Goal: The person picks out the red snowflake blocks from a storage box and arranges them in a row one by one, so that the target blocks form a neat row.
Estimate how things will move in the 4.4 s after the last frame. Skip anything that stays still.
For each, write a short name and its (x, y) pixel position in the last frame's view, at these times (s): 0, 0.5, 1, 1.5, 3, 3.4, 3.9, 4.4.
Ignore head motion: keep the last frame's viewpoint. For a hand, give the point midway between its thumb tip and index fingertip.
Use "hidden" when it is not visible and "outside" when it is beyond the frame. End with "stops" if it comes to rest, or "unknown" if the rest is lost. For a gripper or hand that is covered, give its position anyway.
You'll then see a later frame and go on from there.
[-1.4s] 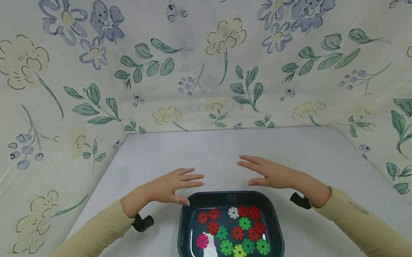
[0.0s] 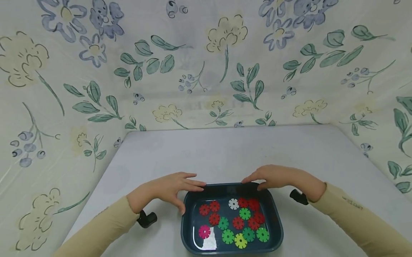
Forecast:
red snowflake block: (214, 206) (214, 206) (214, 206) (214, 207) (228, 174) (242, 153) (266, 132) (279, 126)
right hand: (246, 188) (227, 186) (210, 204) (210, 209) (223, 170) (238, 149) (262, 129) (277, 124)

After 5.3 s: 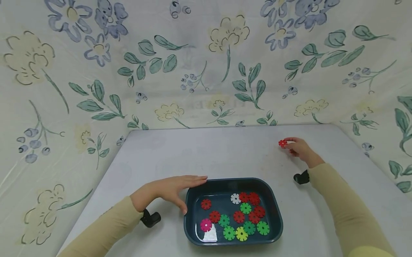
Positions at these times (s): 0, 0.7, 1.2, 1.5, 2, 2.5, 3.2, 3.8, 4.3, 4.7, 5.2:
red snowflake block: (283, 143) (279, 148) (272, 149) stops
red snowflake block: (206, 204) (206, 204) (206, 204) (206, 204) (206, 204) (206, 204) (206, 204) (204, 200) (210, 204) (214, 189) (239, 143)
right hand: (281, 142) (276, 148) (270, 150) (271, 142) (254, 141) (222, 173) (201, 207) (199, 205) (206, 209) (209, 195) (232, 144)

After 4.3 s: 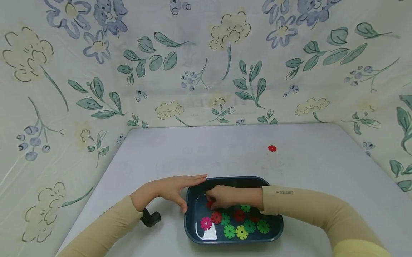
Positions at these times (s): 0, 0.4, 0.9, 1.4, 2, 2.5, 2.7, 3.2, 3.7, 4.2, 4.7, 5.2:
red snowflake block: (210, 203) (214, 188) (239, 142) (258, 132) (262, 143) (262, 147) stops
right hand: (206, 208) (210, 193) (233, 143) (253, 131) (259, 141) (259, 147) (259, 148) (262, 140) (255, 132) (232, 151) (210, 202) (209, 220)

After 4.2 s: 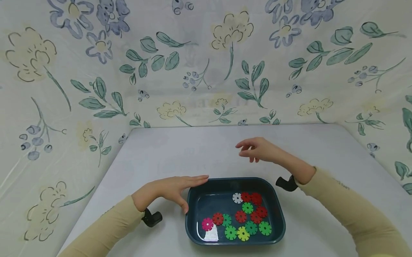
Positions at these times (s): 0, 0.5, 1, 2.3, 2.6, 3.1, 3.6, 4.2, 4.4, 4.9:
red snowflake block: (218, 218) (218, 218) (217, 219) (232, 149) (245, 136) (251, 140) (251, 147) stops
right hand: (234, 152) (212, 203) (211, 221) (227, 149) (239, 136) (248, 138) (247, 145) (247, 146) stops

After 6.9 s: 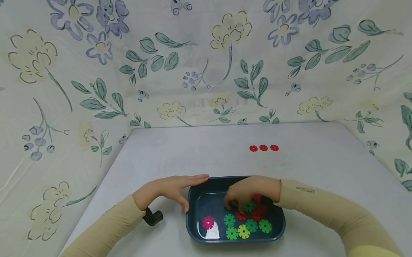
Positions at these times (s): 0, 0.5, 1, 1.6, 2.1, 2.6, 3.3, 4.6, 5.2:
red snowflake block: (241, 215) (236, 214) (234, 212) (223, 203) (225, 160) (236, 141) (241, 145) (242, 148) (242, 148)
right hand: (231, 214) (227, 212) (228, 213) (217, 202) (221, 161) (231, 141) (237, 143) (239, 147) (256, 140)

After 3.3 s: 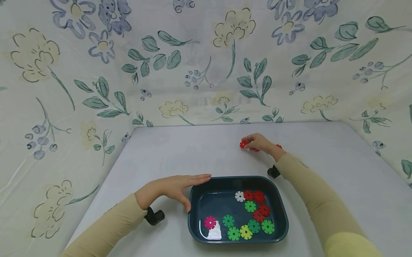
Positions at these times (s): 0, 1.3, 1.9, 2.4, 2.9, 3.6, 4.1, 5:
red snowflake block: (248, 195) (248, 195) (248, 195) (248, 195) (248, 195) (248, 195) (248, 195) (248, 207)
left hand: (199, 194) (198, 195) (198, 194) (199, 194) (203, 183) (245, 182) (248, 196) (246, 210)
right hand: (239, 143) (241, 147) (259, 140) (267, 185) (267, 194) stops

